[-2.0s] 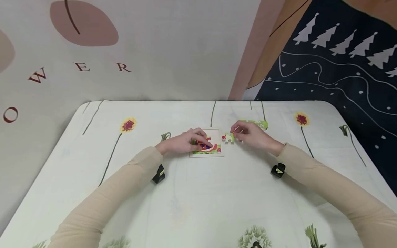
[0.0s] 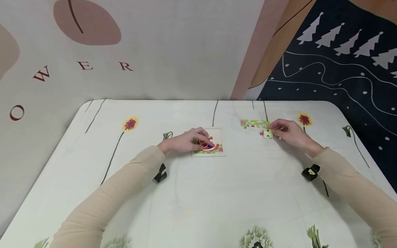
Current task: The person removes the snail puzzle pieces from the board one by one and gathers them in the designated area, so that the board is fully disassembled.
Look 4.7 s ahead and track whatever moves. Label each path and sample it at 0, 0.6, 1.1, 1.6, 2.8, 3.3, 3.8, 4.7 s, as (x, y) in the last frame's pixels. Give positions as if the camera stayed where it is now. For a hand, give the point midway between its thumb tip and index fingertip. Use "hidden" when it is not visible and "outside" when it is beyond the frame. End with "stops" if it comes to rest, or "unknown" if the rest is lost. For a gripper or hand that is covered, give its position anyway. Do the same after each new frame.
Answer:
red and yellow snail shell puzzle piece: (210, 138) (210, 138) (210, 138) (210, 138) (210, 138) (209, 139) (209, 138) (227, 133)
left hand: (203, 147) (203, 147) (203, 148) (199, 149) (195, 149) stops
right hand: (266, 130) (266, 131) (267, 131) (256, 132) (215, 137) (209, 139) (207, 138) (227, 130)

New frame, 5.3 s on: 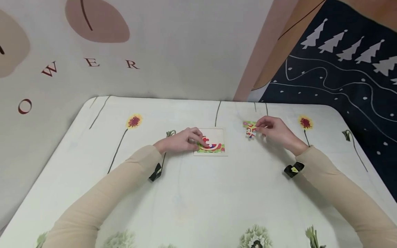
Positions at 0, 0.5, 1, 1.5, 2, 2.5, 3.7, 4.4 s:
red and yellow snail shell puzzle piece: (251, 131) (258, 134) stops
right hand: (251, 127) (257, 130) (256, 130) (255, 131) (256, 132) (250, 131) (200, 138) (201, 136)

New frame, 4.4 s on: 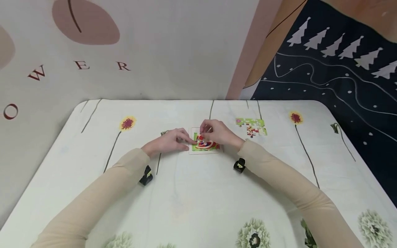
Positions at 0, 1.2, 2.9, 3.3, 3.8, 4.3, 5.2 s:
green edge puzzle piece with red patch: (198, 138) (233, 131) (243, 130) stops
left hand: (186, 147) (186, 147) (187, 147) (187, 146) (190, 147) (198, 146) (196, 145)
right hand: (195, 134) (229, 126) (238, 126) (238, 126) (234, 133) (226, 139) (213, 142)

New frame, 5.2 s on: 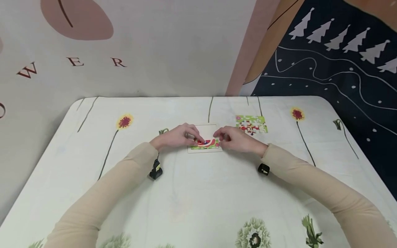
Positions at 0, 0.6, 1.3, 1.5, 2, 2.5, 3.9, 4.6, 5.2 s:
corner puzzle piece with pink flower: (215, 143) (215, 143) (215, 142) (215, 143) (216, 141) (226, 140) (262, 136) (267, 138) (266, 138)
right hand: (212, 141) (211, 141) (212, 140) (212, 139) (212, 137) (222, 135) (261, 130) (264, 134) (264, 133)

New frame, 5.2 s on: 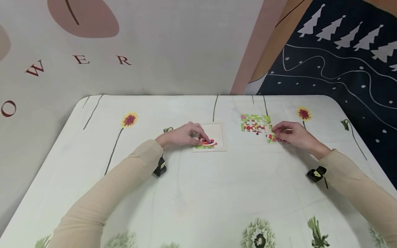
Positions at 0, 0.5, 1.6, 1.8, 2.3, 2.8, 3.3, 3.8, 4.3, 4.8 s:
purple and red striped puzzle piece: (209, 143) (209, 143) (209, 143) (209, 143) (209, 143) (209, 143) (209, 143) (209, 143) (208, 143) (217, 142)
right hand: (269, 133) (266, 131) (238, 130) (231, 131) (217, 136) (211, 140) (209, 142) (208, 141) (209, 140) (217, 138)

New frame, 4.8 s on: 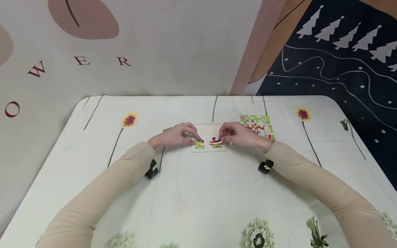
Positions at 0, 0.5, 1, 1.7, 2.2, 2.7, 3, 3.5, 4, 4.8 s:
purple and red striped puzzle piece: (216, 142) (226, 141) (240, 138) (253, 138) (259, 138) (259, 138) (258, 138) (257, 138) (257, 138) hidden
right hand: (216, 138) (226, 138) (239, 135) (251, 134) (257, 134) (256, 134) (256, 134) (256, 135) (251, 134) (219, 138)

